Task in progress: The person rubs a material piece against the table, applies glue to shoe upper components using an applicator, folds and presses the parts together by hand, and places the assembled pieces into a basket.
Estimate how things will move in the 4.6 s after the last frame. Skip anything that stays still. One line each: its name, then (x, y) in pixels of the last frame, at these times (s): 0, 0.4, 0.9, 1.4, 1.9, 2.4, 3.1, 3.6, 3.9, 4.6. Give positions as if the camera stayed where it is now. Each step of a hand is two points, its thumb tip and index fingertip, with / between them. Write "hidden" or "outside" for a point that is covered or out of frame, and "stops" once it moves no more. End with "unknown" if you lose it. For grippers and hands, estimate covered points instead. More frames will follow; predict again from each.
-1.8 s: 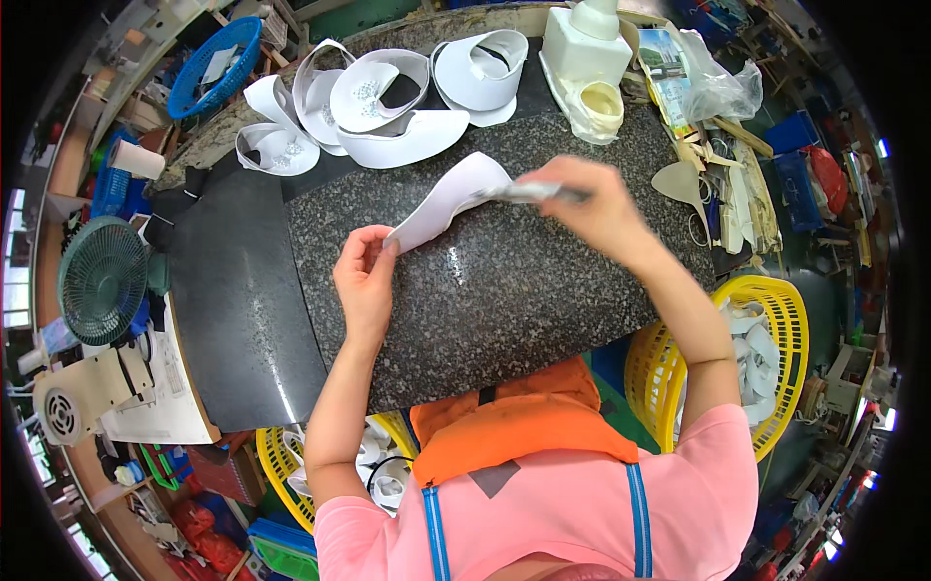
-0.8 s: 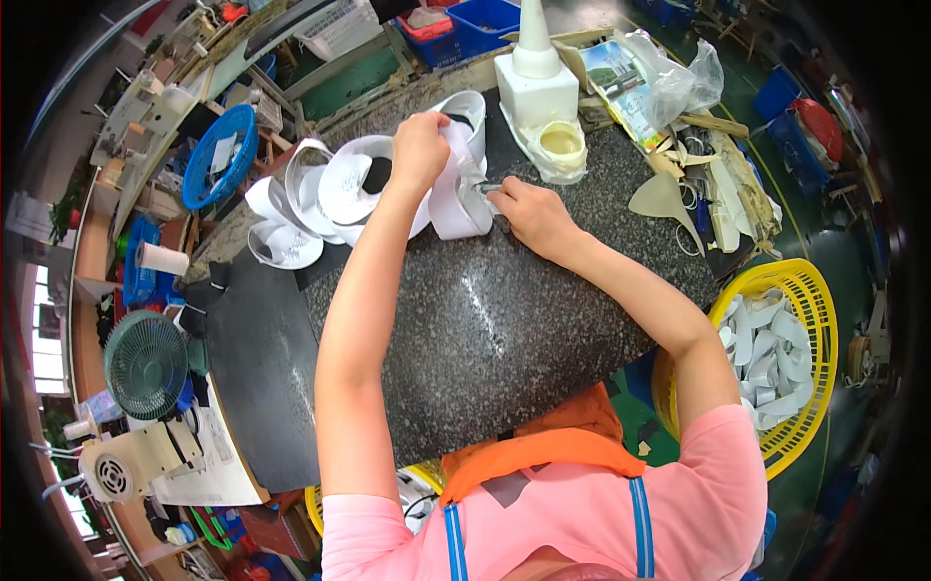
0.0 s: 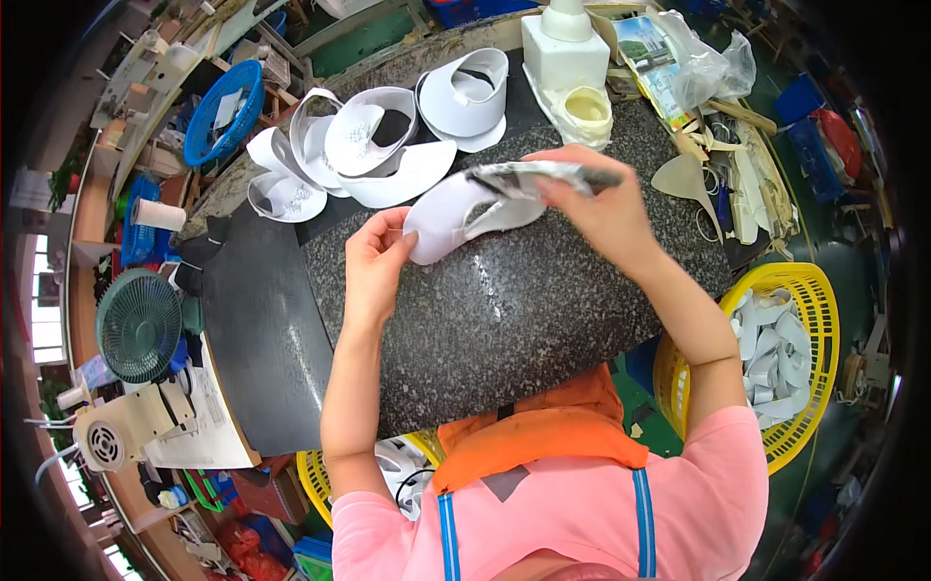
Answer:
glue brush with wrapped dark handle: (541, 179) (488, 226) (479, 236) (514, 176) (551, 201) (639, 93) (601, 97) (601, 101) (607, 106) (493, 218)
white shoe upper: (465, 212) (441, 224) (343, 339) (375, 531) hidden hidden hidden hidden hidden hidden
white shoe upper: (287, 198) (287, 198) (287, 198) (287, 198) (287, 198) (280, 190) (268, 224) (243, 281) (342, 191) (481, 235)
left hand: (413, 234)/(415, 211) (400, 244)/(397, 226) (312, 376)/(300, 354) (370, 545)/(362, 539) (278, 416)/(259, 412) (289, 219)/(261, 189) (287, 249)/(260, 218) (220, 309)/(221, 293) (290, 285)/(303, 236) (470, 296)/(473, 279)
right hand: (542, 191)/(529, 163) (507, 246)/(478, 224) (493, 239)/(471, 224) (527, 178)/(518, 162) (556, 206)/(543, 193) (636, 95)/(648, 91) (601, 97)/(601, 85) (608, 108)/(604, 92) (612, 114)/(606, 97) (518, 224)/(495, 209)

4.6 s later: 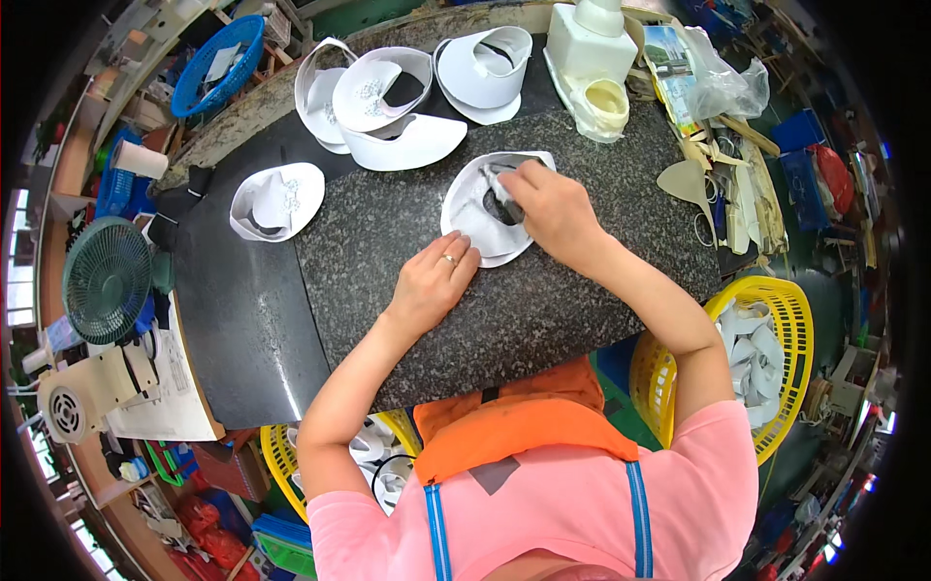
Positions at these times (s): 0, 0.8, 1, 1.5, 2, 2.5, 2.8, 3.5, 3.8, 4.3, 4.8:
glue brush with wrapped dark handle: (500, 192) (542, 220) (485, 220) (582, 179) (503, 215) (523, 142) (560, 146) (515, 200) (511, 161) (601, 132) (592, 147)
white shoe upper: (487, 208) (493, 217) (490, 210) (462, 191) (458, 167) (476, 143) (456, 184) (451, 206) (454, 216) (270, 486) (295, 438)
left hand: (466, 270)/(471, 252) (468, 271)/(474, 255) (466, 269)/(474, 253) (411, 219)/(417, 209) (433, 129)/(441, 109) (440, 103)/(453, 90) (404, 170)/(406, 143) (402, 205)/(404, 183) (404, 221)/(403, 196) (253, 516)/(239, 505) (310, 469)/(314, 471)
right hand: (524, 201)/(505, 183) (551, 212)/(532, 208) (503, 224)/(488, 213) (584, 189)/(576, 170) (521, 220)/(498, 206) (534, 147)/(522, 128) (556, 153)/(543, 125) (518, 209)/(510, 181) (510, 166)/(496, 134) (605, 135)/(597, 115) (596, 151)/(586, 129)

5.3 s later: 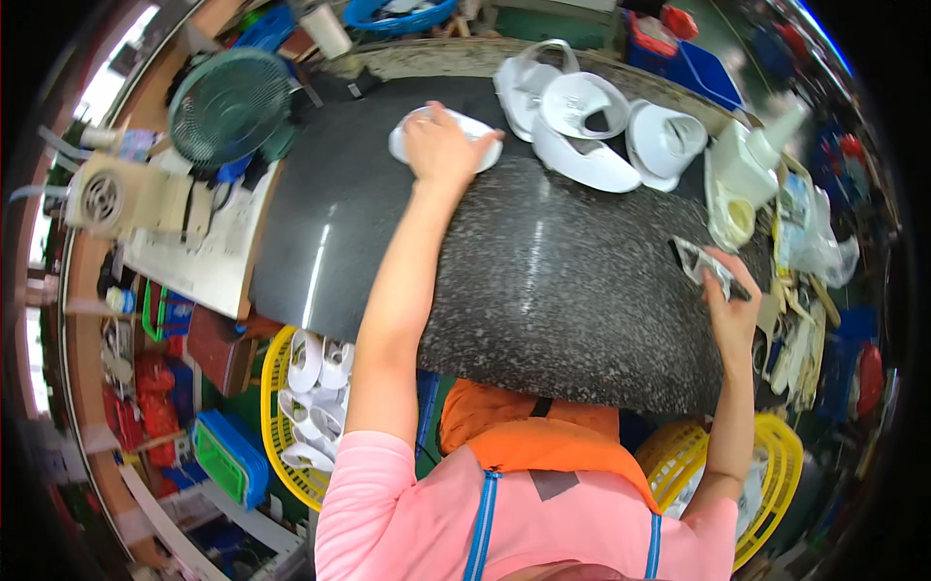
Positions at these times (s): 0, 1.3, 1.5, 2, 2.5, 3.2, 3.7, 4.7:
glue brush with wrapped dark handle: (707, 267) (649, 226) (632, 244) (659, 256) (770, 236) (627, 235) (664, 190) (641, 211)
white shoe upper: (445, 141) (624, 238) (629, 240) (630, 240) (613, 236) (605, 192) (604, 186) (589, 197)
left hand: (491, 138)/(428, 103) (591, 275)/(607, 260) (588, 276)/(603, 264) (584, 273)/(586, 269) (574, 229)/(589, 216) (606, 143)/(611, 135) (605, 143)/(612, 142) (563, 168)/(573, 154)
right hand: (710, 270)/(709, 250) (648, 240)/(646, 217) (644, 259)/(632, 239) (667, 269)/(652, 252) (771, 233)/(767, 219) (642, 253)/(633, 236) (668, 205)/(669, 185) (656, 231)/(648, 200)

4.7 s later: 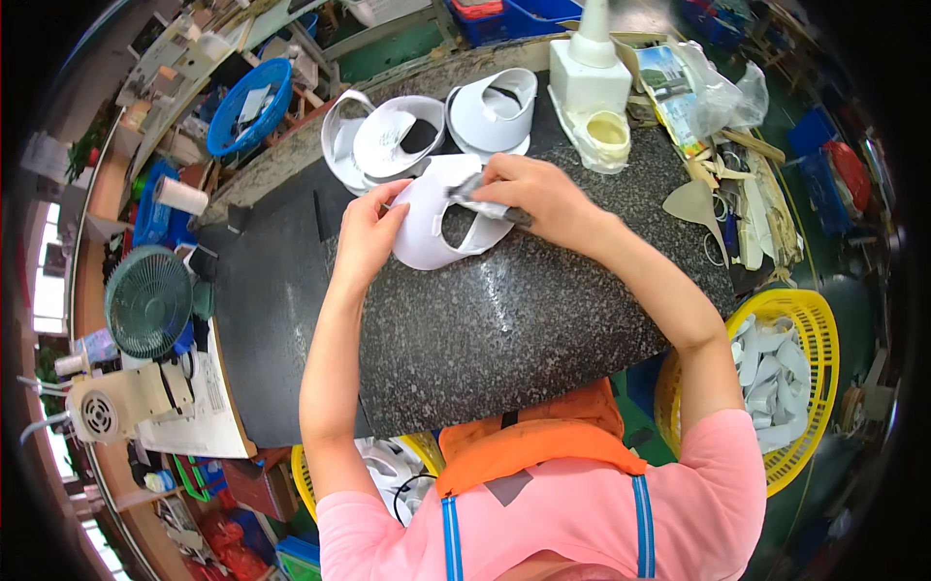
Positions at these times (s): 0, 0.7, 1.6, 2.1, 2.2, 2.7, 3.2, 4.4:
glue brush with wrapped dark handle: (486, 205) (518, 270) (562, 258) (655, 132) (635, 126) (630, 131) (554, 217) (508, 264)
white shoe upper: (447, 215) (287, 398) hidden hidden hidden hidden hidden hidden
white shoe upper: (397, 137) (397, 137) (397, 137) (397, 135) (401, 132) (410, 137) (475, 264) (475, 266)
left hand: (404, 209)/(409, 188) (266, 431)/(251, 419) (341, 289)/(309, 269) (374, 167)/(390, 142) (377, 163)/(384, 140) (391, 182)/(395, 165) (470, 322)/(465, 296) (473, 326)/(460, 312)
right hand: (515, 211)/(482, 192) (544, 274)/(496, 256) (569, 265)/(548, 239) (649, 138)/(650, 124) (631, 123)/(638, 115) (629, 134)/(629, 123) (554, 217)/(545, 202) (517, 255)/(505, 254)

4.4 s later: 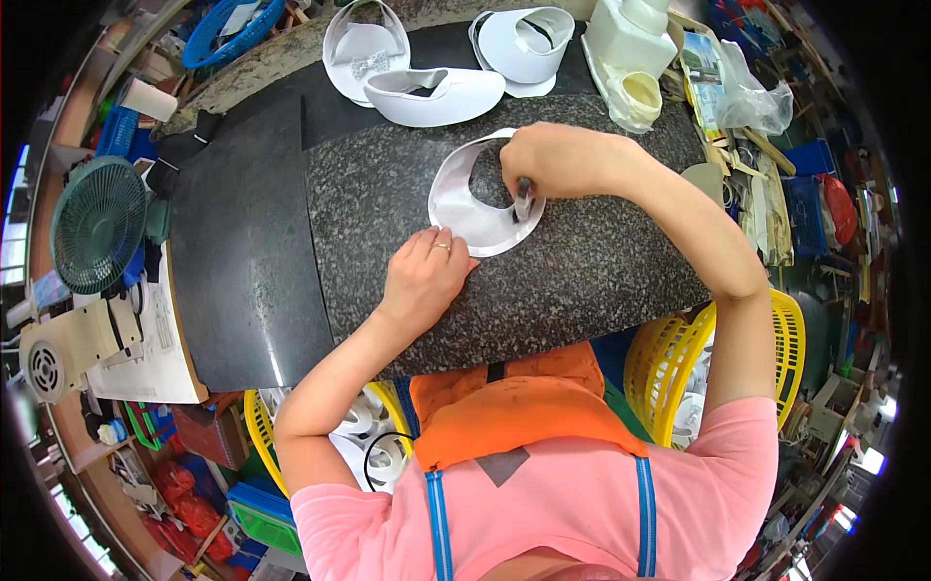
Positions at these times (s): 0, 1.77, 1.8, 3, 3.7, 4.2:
glue brush with wrapped dark handle: (522, 199) (539, 242) (537, 233) (473, 215) (546, 153) (584, 167)
white shoe upper: (480, 196) (502, 209) (503, 207) (431, 192) (260, 459) (345, 390)
left hand: (468, 262)/(458, 244) (471, 180)/(471, 160) (470, 175)/(469, 156) (383, 157)/(384, 145) (235, 463)/(230, 458) (342, 414)/(340, 420)
right hand: (535, 191)/(521, 188) (554, 248)/(537, 231) (551, 245)/(534, 229) (501, 228)/(468, 207) (552, 155)/(526, 136) (588, 173)/(568, 154)

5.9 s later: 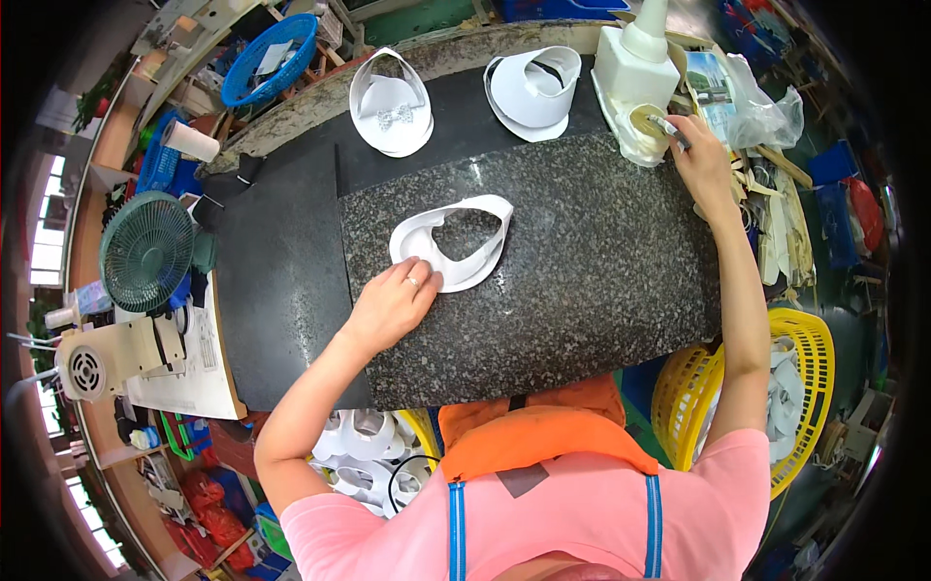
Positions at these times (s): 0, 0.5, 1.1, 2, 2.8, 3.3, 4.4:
glue brush with wrapped dark handle: (668, 129) (596, 208) (500, 249) (524, 261) (528, 206) (554, 162) (672, 116)
white shoe upper: (449, 244) (494, 244) (487, 244) (486, 245) (509, 166) (514, 156) (434, 190)
left hand: (428, 294)/(446, 268) (473, 304)/(485, 279) (472, 306)/(472, 293) (470, 299)/(481, 281) (491, 120)/(490, 107) (506, 106)/(514, 100) (386, 157)/(383, 135)
right hand: (672, 135)/(669, 115) (594, 213)/(583, 196) (523, 258)/(490, 240) (552, 259)/(531, 258) (553, 224)/(534, 209) (553, 164)/(547, 145) (666, 107)/(679, 99)

